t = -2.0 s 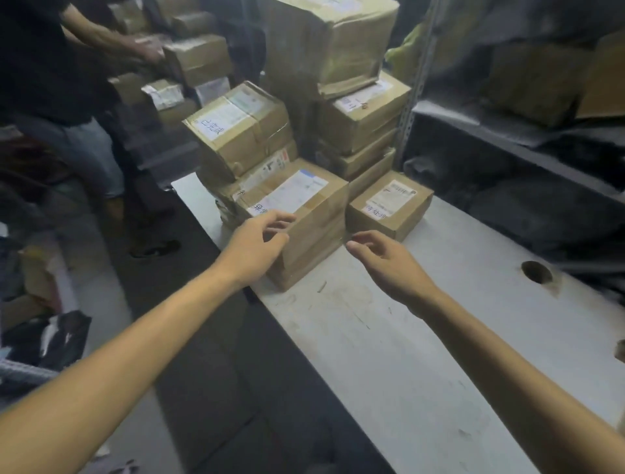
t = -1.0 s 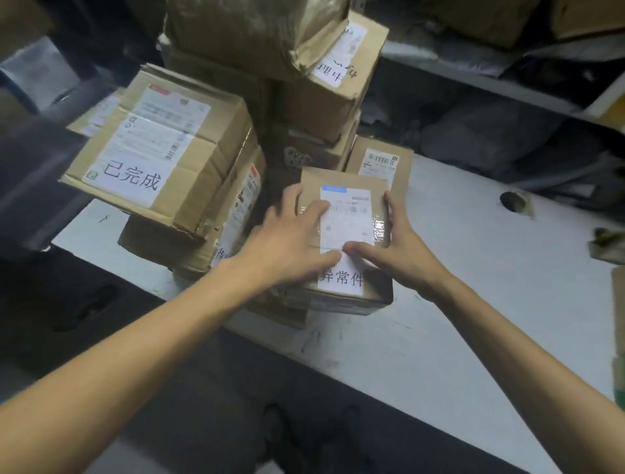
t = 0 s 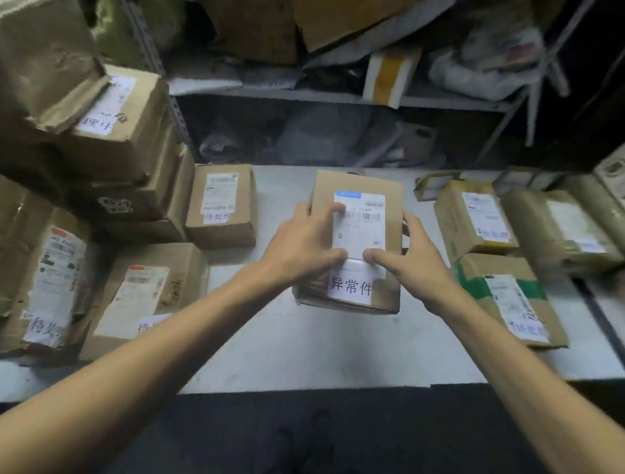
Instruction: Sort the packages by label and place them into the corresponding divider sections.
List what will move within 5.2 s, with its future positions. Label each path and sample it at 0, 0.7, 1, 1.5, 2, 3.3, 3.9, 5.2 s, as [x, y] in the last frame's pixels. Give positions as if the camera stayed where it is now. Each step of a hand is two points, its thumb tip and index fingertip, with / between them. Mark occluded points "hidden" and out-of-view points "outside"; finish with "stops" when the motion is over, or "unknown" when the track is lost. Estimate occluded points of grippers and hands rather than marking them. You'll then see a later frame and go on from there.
cardboard box with blue-striped label and 异常件 tag: [353, 240] outside outside outside outside outside outside outside
left hand: [342, 251]/[344, 205] [624, 317]/outside outside outside outside outside outside outside
right hand: [366, 251]/[384, 212] outside outside outside outside outside outside outside

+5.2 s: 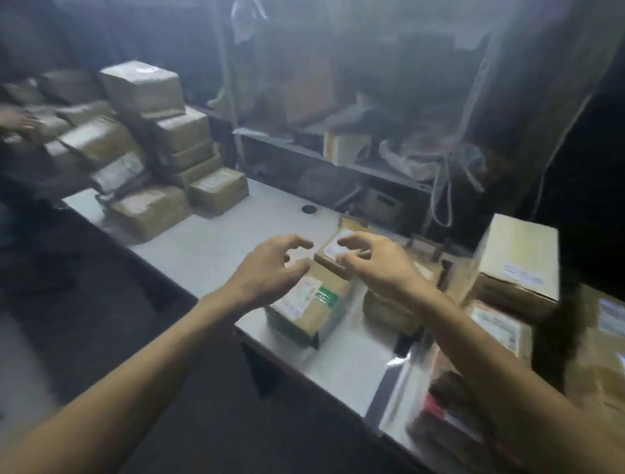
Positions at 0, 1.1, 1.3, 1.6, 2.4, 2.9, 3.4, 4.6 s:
small cardboard box with barcode label and 待处理 tag: [218, 189] [218, 189] [218, 189] [223, 187] [242, 212] [258, 228] [279, 254] [351, 240]
left hand: [309, 260]/[314, 245] [191, 178]/[198, 174] [204, 181]/[210, 176] [216, 180]/[220, 170] [231, 194]/[232, 192] [242, 205]/[252, 195] [252, 220]/[270, 211] [334, 209]/[337, 186]
right hand: [337, 255]/[334, 243] [209, 181]/[214, 180] [214, 179]/[228, 174] [219, 181]/[237, 180] [231, 199]/[253, 195] [240, 210]/[269, 206] [252, 229]/[276, 224] [342, 211]/[366, 200]

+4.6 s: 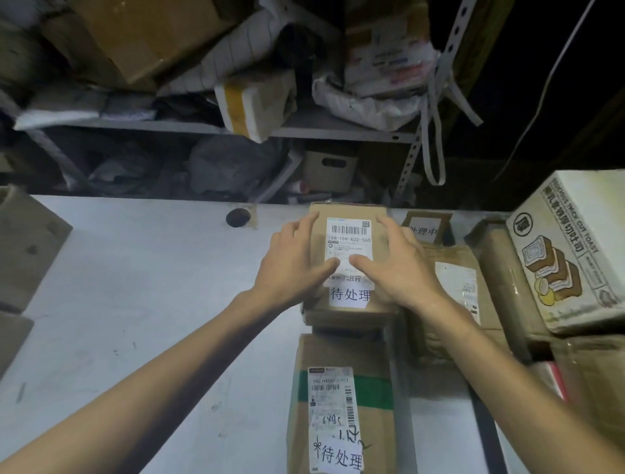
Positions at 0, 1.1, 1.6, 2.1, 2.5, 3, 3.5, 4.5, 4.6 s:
cardboard box with torn label, handwriting and 待处理 tag: outside outside outside outside [15, 389] [111, 427] [196, 442] [471, 430] [493, 433]
left hand: [337, 258]/[317, 207] outside outside outside outside [18, 416]/[40, 387] [110, 429]/[141, 381] [402, 392]/[429, 339] [424, 399]/[452, 347]
right hand: [351, 256]/[375, 214] outside outside outside/[10, 336] [19, 365]/[36, 362] [138, 430]/[162, 402] [250, 452]/[268, 413] [594, 455]/[577, 402] [618, 452]/[600, 394]

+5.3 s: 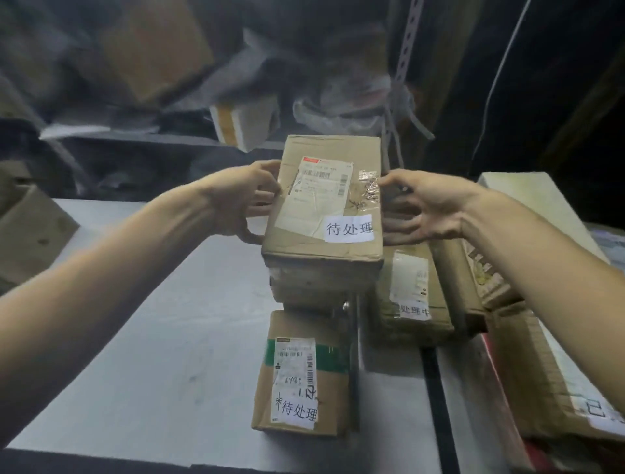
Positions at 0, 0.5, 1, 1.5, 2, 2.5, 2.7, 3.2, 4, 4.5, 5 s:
cardboard box with torn label, handwriting and 待处理 tag: [326, 203] [313, 174] [310, 202] [301, 200] stops
cardboard box with red-marked label and 已完成 tag: outside outside outside outside outside outside outside outside outside outside [210, 335]
left hand: [276, 194]/[299, 168] [270, 165]/[285, 151] [265, 188]/[277, 171] [242, 178]/[249, 167] outside outside outside outside outside outside [130, 321]/[146, 317]
right hand: [371, 188]/[370, 192] [351, 160]/[353, 161] [344, 185]/[351, 183] [349, 164]/[338, 176] [82, 252]/[92, 266] outside outside outside outside outside [205, 377]/[236, 353]

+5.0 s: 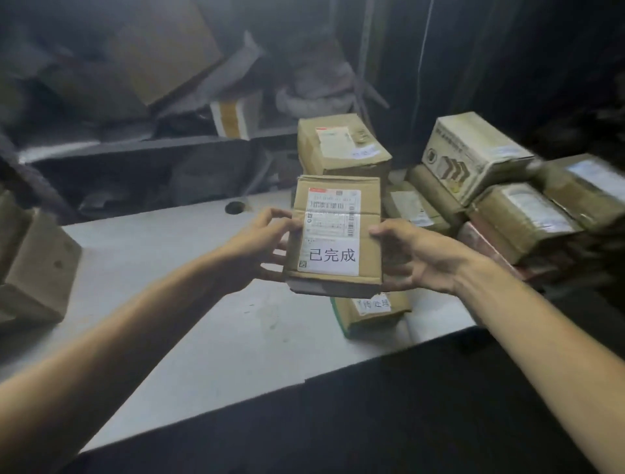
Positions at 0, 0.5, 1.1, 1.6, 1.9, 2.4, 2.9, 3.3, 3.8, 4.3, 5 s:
cardboard box with red-marked label and 已完成 tag: [335, 235] [444, 244] [540, 186] [537, 188] [525, 190] stops
left hand: [299, 221]/[300, 223] [421, 222]/[416, 227] [525, 163]/[511, 171] [542, 171]/[524, 178] [529, 175]/[514, 181] [528, 166]/[522, 165] [425, 163]/[420, 163] [101, 377]/[128, 355] outside outside outside
right hand: [368, 234]/[364, 233] [477, 240]/[470, 242] [583, 174]/[563, 185] [581, 173]/[565, 184] [569, 174]/[549, 184] [589, 149]/[581, 159] [471, 133]/[460, 154] [202, 260]/[206, 283] outside outside outside

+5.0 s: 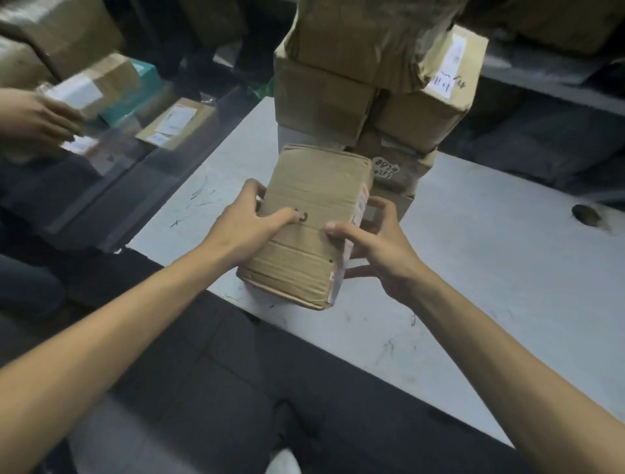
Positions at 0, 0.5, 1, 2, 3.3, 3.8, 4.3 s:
narrow cardboard box marked 2 with 待处理 tag: [308, 225] [528, 322] outside outside outside outside outside
left hand: [303, 209]/[275, 197] outside/[479, 202] outside unknown
right hand: [327, 227]/[361, 203] [561, 337]/[622, 269] outside unknown

